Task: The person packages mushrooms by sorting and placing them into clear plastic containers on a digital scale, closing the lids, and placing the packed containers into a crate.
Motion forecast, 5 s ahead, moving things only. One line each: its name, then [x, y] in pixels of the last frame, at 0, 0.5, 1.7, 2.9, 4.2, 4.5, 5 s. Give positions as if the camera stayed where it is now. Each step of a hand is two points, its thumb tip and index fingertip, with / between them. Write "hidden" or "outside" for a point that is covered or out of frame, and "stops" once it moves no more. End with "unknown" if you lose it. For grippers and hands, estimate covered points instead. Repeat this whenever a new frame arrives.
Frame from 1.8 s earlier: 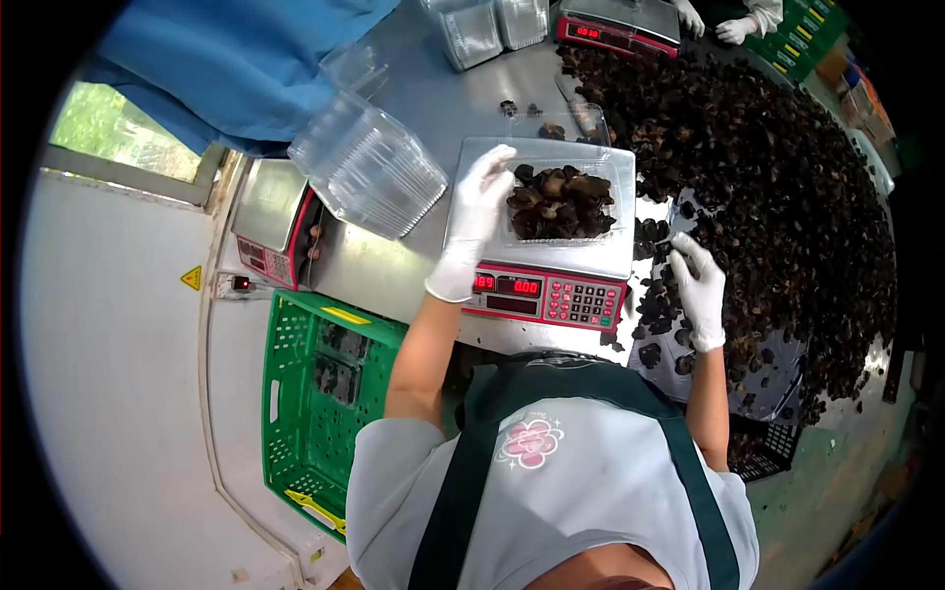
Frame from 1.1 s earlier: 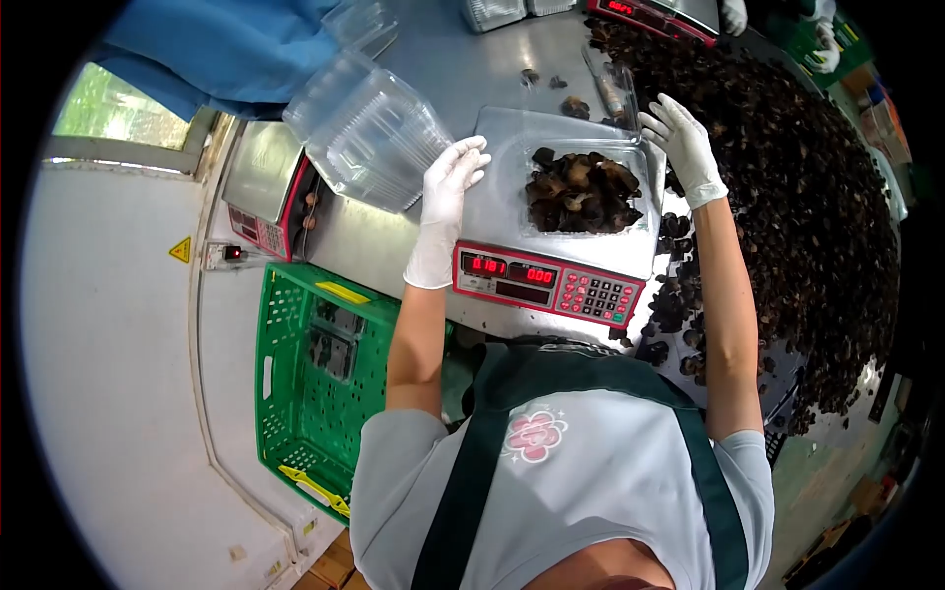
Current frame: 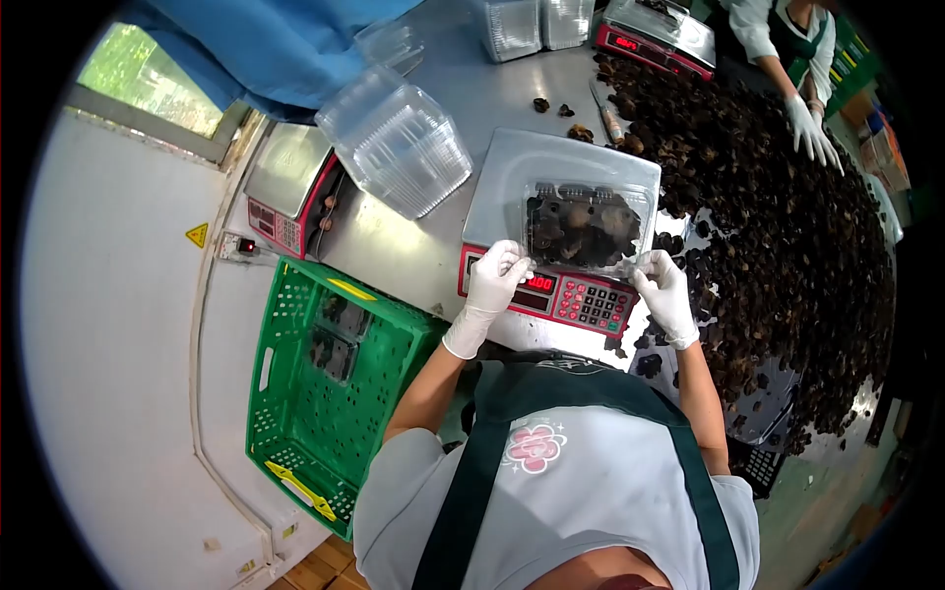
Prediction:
clear plastic clamshell container: [582, 229] [539, 331] [400, 335] hidden hidden hidden hidden
clear plastic clamshell container: hidden hidden hidden [398, 103] [619, 214] stops
left hand: [527, 263]/[523, 250] [479, 298]/[468, 285] [378, 336]/[373, 357] [390, 131]/[369, 129] [682, 383]/[711, 337] [697, 384]/[731, 341] [671, 397]/[705, 363]
right hand: [635, 272]/[638, 266] [616, 293]/[610, 298] [529, 349]/[529, 339] [648, 393]/[647, 389] [692, 371]/[712, 347] [721, 395]/[746, 371] [694, 406]/[731, 366]

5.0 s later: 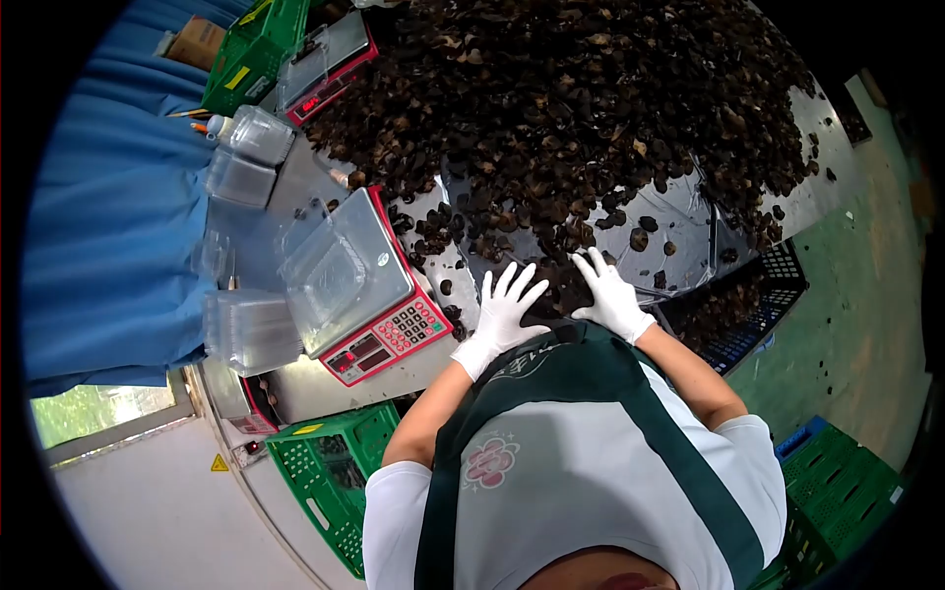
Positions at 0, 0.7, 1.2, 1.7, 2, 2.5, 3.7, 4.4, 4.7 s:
handful of dark mushrooms: hidden hidden hidden hidden hidden hidden [484, 251] [329, 266] [323, 276]
left hand: [545, 330]/[543, 279] [535, 259]/[497, 209] [534, 322]/[533, 290] [561, 287]/[562, 261] [540, 269]/[532, 244] [528, 333]/[523, 296] [502, 248]/[500, 244] [342, 262]/[315, 254] [471, 268]/[454, 240]
right hand: [579, 317]/[578, 254] [557, 250]/[563, 188] [566, 308]/[548, 272] [575, 276]/[573, 250] [578, 270]/[594, 221] [585, 319]/[561, 274] [581, 305]/[594, 250] [543, 284]/[532, 239] [559, 246]/[552, 231]

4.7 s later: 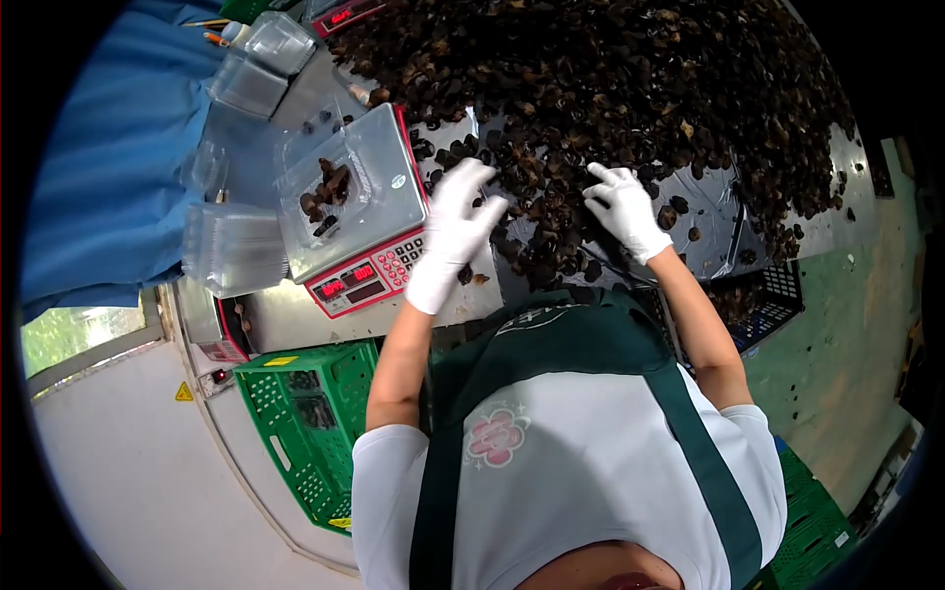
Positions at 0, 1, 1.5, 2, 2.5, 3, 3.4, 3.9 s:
handful of dark mushrooms: hidden hidden [618, 244] [530, 198] [340, 179] hidden hidden hidden
left hand: [500, 206]/[487, 172] [544, 286]/[546, 215] [598, 276]/[616, 241] [539, 200]/[537, 182] [344, 171]/[330, 160] [535, 278]/[524, 218] [577, 285]/[587, 221] [599, 254]/[608, 233]
right hand: [592, 204]/[588, 188] [692, 260]/[703, 229] [627, 251]/[637, 220] [621, 285]/[626, 250] [597, 194]/[609, 160] [580, 266]/[575, 237] [619, 261]/[635, 218] [620, 258]/[635, 218]

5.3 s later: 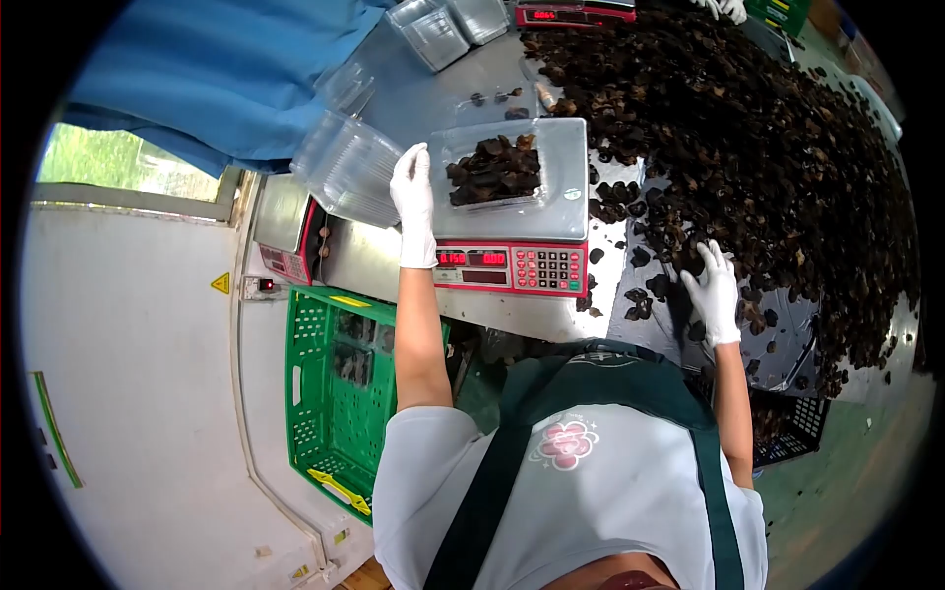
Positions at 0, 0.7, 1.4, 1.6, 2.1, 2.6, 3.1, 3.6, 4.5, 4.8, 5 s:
clear plastic clamshell container: [493, 171] [496, 173] [520, 201] stops
small bunch of dark mushrooms: hidden hidden hidden [673, 221] [630, 188] [531, 171] hidden hidden hidden hidden hidden
left hand: [421, 153]/[423, 149] [441, 177]/[440, 155] [463, 212]/[462, 183] [454, 207]/[451, 183] [457, 204]/[451, 181] [485, 193]/[478, 179] [458, 182]/[460, 172] [460, 202]/[461, 180] [447, 203]/[444, 188] [450, 200]/[447, 184] [434, 188]/[430, 176]
right hand: [688, 275]/[702, 245] [669, 247]/[677, 237] [675, 240]/[690, 229] [674, 235]/[674, 212] [620, 194]/[625, 175] [536, 178]/[528, 156] [683, 277]/[700, 257] [678, 266]/[684, 256] [546, 172]/[546, 145] [682, 271]/[704, 249] [688, 288]/[699, 272]

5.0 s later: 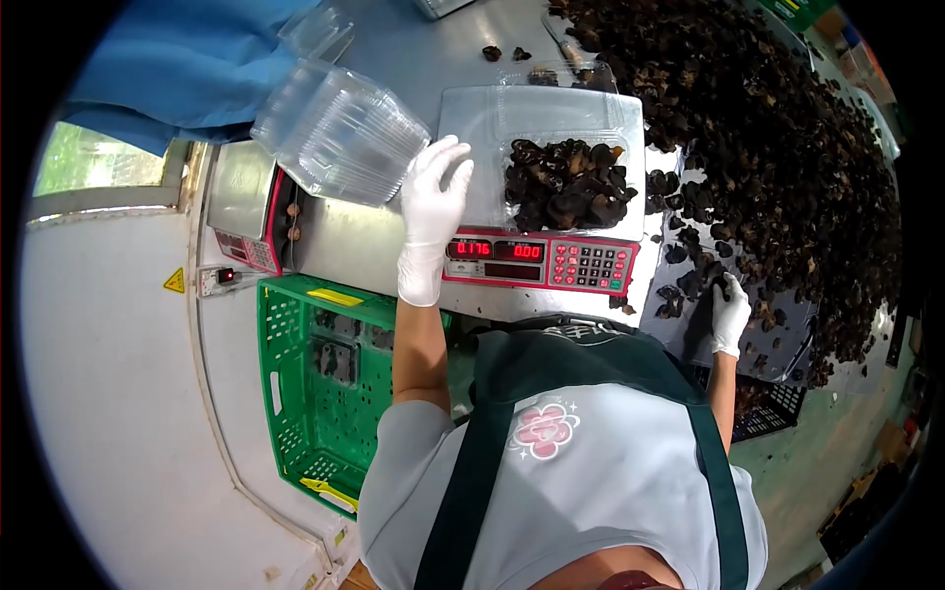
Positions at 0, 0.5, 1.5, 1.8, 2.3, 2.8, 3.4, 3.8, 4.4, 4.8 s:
clear plastic clamshell container: [567, 186] [567, 186] [575, 178] [575, 182] [571, 184] [569, 186] [563, 270] [543, 317] [478, 352] [322, 379]
left hand: [469, 166]/[464, 151] [471, 172]/[465, 158] [463, 87]/[480, 78] [488, 169]/[492, 151] [515, 213]/[499, 179] [506, 224]/[505, 224] [506, 264]/[501, 226] [469, 277]/[458, 262] [372, 325]/[387, 286] [308, 391]/[318, 368]
right hand: [715, 287]/[726, 272] [708, 228]/[713, 216] [679, 150]/[675, 138] [674, 192]/[670, 179] [639, 205]/[632, 186] [630, 228]/[628, 221] [645, 256]/[647, 251] [627, 267]/[630, 279] [553, 297]/[545, 299] [469, 354]/[460, 336]

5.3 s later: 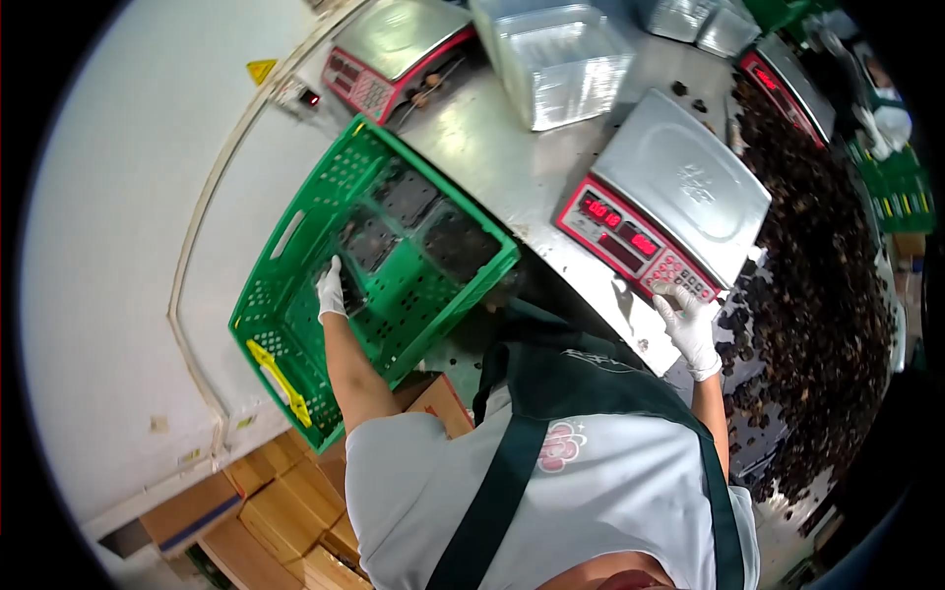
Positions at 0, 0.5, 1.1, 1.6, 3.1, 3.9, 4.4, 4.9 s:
clear plastic clamshell container: [340, 286] [345, 305] hidden hidden hidden hidden hidden hidden
clear plastic clamshell container: hidden hidden outside [716, 196] [748, 209] stops
left hand: [339, 258]/[334, 272] [550, 64]/[548, 40] [580, 35]/[554, 24] [697, 235]/[689, 210] [774, 340]/[789, 300] [711, 388]/[749, 351] [709, 396]/[750, 363] [740, 401]/[771, 401]
right hand: [656, 301]/[657, 292] [688, 332]/[688, 326] [709, 404]/[709, 398] [709, 440]/[730, 437] [782, 370]/[807, 363] [755, 406]/[782, 391] [734, 426]/[769, 401] [743, 400]/[773, 391]

